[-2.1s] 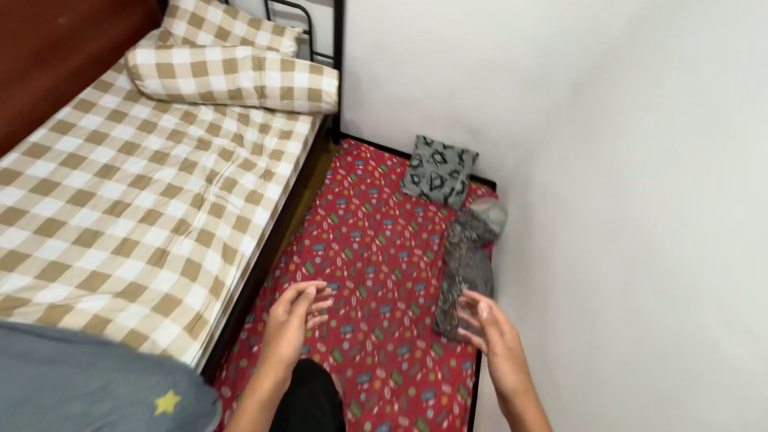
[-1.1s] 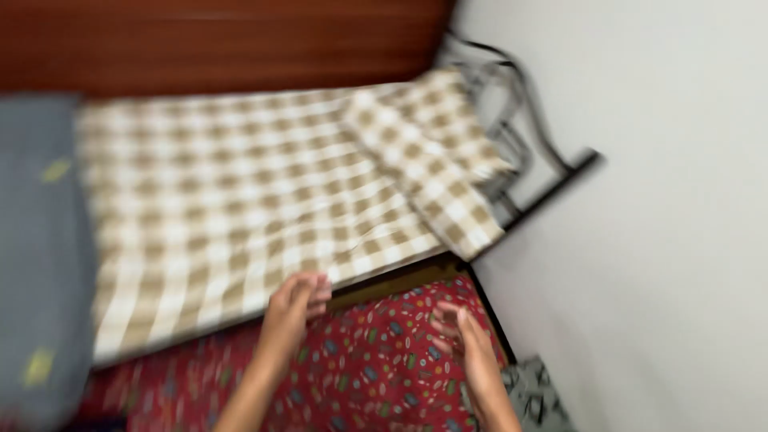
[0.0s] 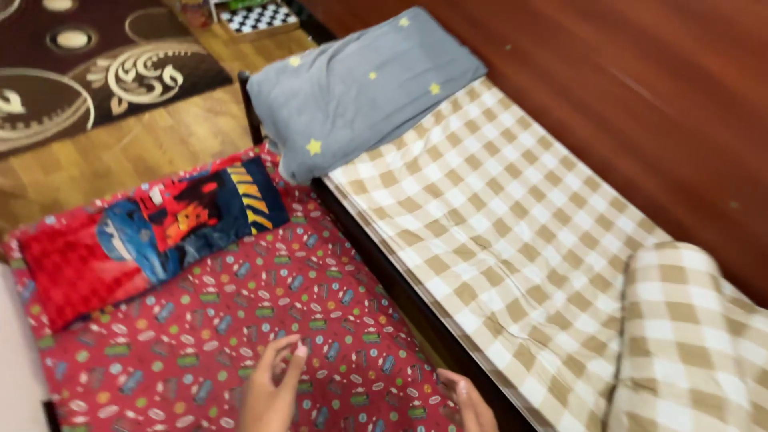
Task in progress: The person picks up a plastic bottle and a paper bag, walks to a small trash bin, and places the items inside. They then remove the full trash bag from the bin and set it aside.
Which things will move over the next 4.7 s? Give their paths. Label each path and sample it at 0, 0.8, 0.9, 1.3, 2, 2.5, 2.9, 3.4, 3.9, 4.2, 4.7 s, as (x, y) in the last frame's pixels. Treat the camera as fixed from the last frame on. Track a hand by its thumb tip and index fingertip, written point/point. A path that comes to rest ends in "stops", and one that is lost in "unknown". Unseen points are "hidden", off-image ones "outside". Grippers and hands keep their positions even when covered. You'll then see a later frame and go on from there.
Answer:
clear plastic bottle with orange cap: hidden (501, 392) (501, 392) (501, 392) (501, 392) (486, 379) (433, 333) (392, 310) stops
left hand: (300, 353)/(294, 342) (342, 346)/(332, 326) (344, 332)/(336, 312) (379, 305)/(374, 287) (408, 324)/(403, 302) (420, 315)/(411, 296) (422, 314)/(409, 294) (410, 301)/(406, 296) stops
right hand: (466, 382)/(444, 374) (373, 336)/(385, 321) (371, 329)/(384, 316) (378, 314)/(393, 304) (417, 317)/(426, 310) (488, 377)/(498, 381) (441, 331)/(445, 327) (425, 304)/(428, 295) (422, 305)/(419, 301) stops

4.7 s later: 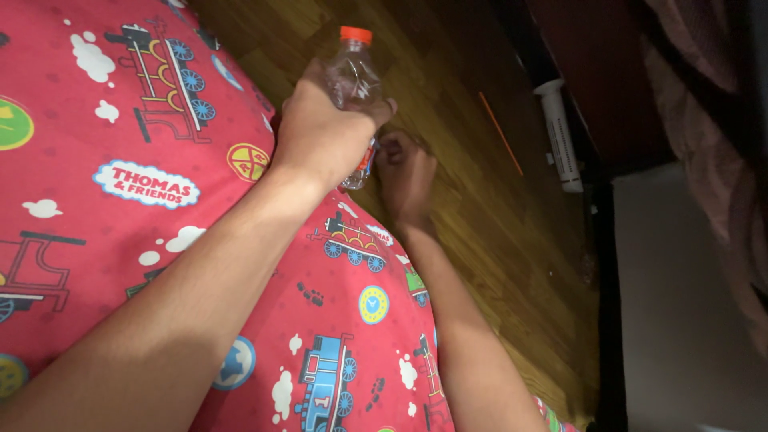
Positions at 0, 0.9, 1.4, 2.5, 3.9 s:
clear plastic bottle with orange cap: (355, 98) (361, 121) (361, 115) (450, 121) hidden
left hand: (387, 106)/(356, 72) (393, 121)/(373, 119) (389, 114)/(369, 111) (402, 111)/(383, 118) unknown
right hand: (382, 150)/(382, 139) (380, 129)/(385, 100) (379, 126)/(367, 113) (414, 176)/(403, 196) unknown

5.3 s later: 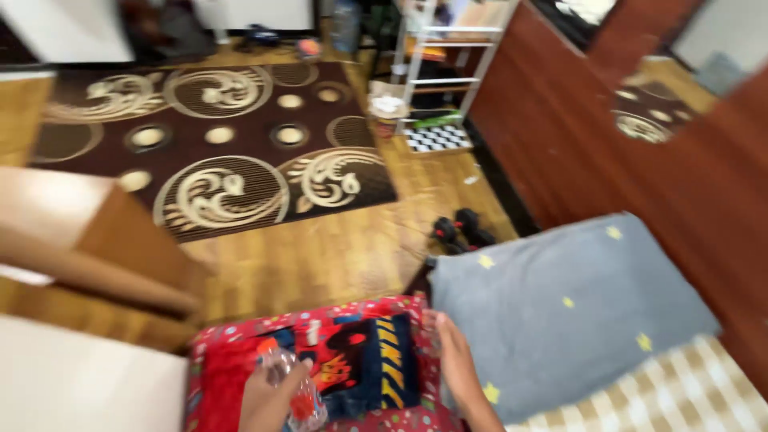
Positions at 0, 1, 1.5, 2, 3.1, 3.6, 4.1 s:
clear plastic bottle with orange cap: (292, 384) (265, 162) (324, 117) (389, 93) (459, 91) (452, 145) (449, 163)
left hand: (302, 369)/(295, 369) (280, 153)/(272, 159) (324, 115)/(323, 111) (386, 92)/(386, 90) (461, 90)/(457, 91) (453, 146)/(451, 144) (449, 163)/(448, 163)
right hand: (444, 320)/(426, 318) (404, 150)/(409, 156) (413, 114)/(416, 117) (443, 112)/(448, 120) (486, 115)/(484, 120) (471, 176)/(478, 175) (477, 175)/(476, 174)

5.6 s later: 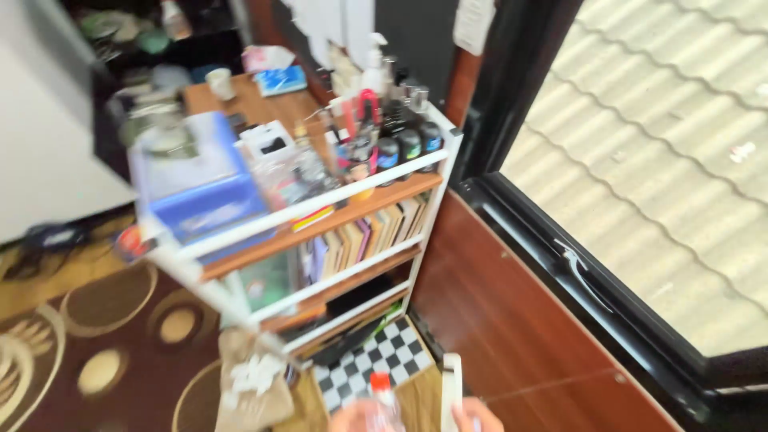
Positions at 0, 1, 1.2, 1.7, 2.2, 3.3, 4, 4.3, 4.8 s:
clear plastic bottle with orange cap: (384, 408) (158, 404) (116, 382) (126, 396) outside outside outside outside outside
small white stick-shaped tool: (451, 390) (289, 197) (272, 168) hidden hidden hidden hidden hidden hidden
tiny white paper scrap: hidden hidden hidden (286, 381) (115, 414) hidden hidden hidden hidden
left hand: (378, 430)/(374, 404) (146, 415)/(154, 385) (102, 393)/(115, 368) (115, 401)/(135, 386) outside outside outside outside outside
right hand: (453, 406)/(453, 405) (320, 206)/(331, 210) (303, 175)/(318, 179) (322, 365)/(320, 356) (158, 414)/(166, 406) outside outside outside (38, 172)/(40, 182)

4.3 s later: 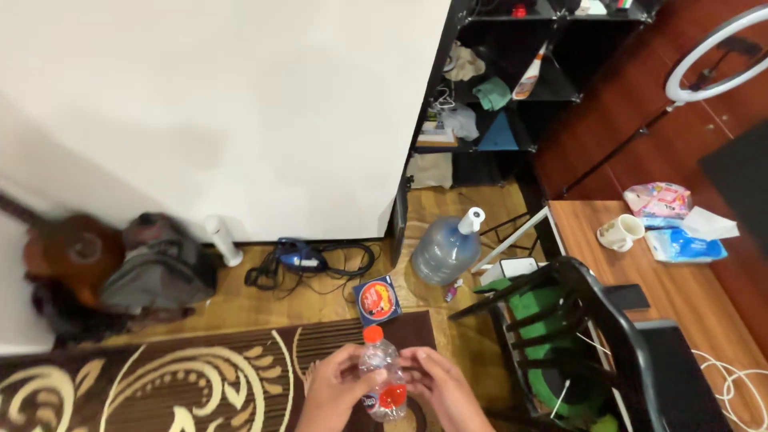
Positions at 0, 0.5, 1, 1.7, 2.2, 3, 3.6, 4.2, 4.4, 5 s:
clear plastic bottle with orange cap: (382, 374) (354, 277) (253, 283) (179, 311) (309, 280) (403, 256) (433, 265) (433, 276) (433, 275) (431, 267)
left hand: (378, 379)/(373, 358) (356, 273)/(355, 262) (250, 281)/(242, 278) (174, 310)/(179, 297) (307, 279)/(310, 268) (403, 254)/(401, 246) (434, 263)/(428, 262) (435, 273)/(426, 273) (435, 273)/(428, 272) (433, 264)/(426, 265)
right hand: (422, 355)/(405, 356) (427, 306)/(415, 308) (316, 229)/(311, 236) (267, 295)/(265, 301) (398, 336)/(390, 335) (461, 275)/(456, 277) (473, 286)/(486, 289) (508, 266)/(533, 280) (503, 269)/(528, 288) (486, 270)/(511, 291)

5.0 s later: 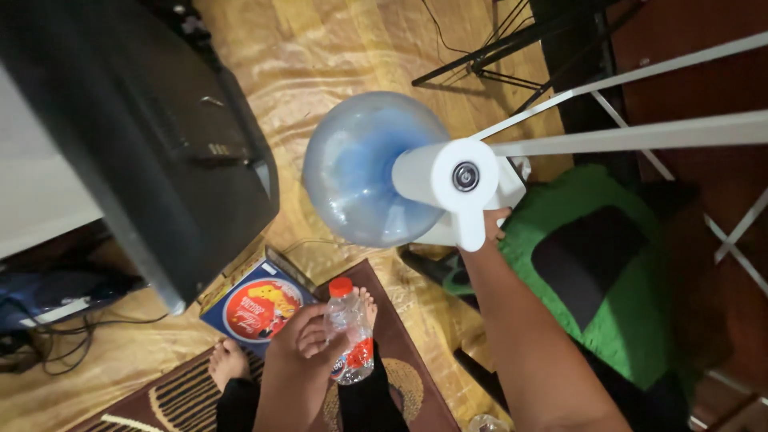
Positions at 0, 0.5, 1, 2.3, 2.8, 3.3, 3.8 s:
clear plastic bottle with orange cap: (349, 332) (303, 408) outside outside outside outside outside
small white trash bin with gray-rimmed lid: (502, 190) (464, 229) (427, 280) (387, 398) (385, 388) (389, 408) (381, 426)
left hand: (354, 334)/(336, 314) (301, 415)/(291, 384) outside outside/(363, 425) outside/(376, 421) outside/(377, 423) outside/(363, 419)
right hand: (464, 188)/(515, 215) (428, 237)/(503, 242) (393, 293)/(476, 290) outside/(419, 418) outside/(402, 398) outside/(413, 419) outside

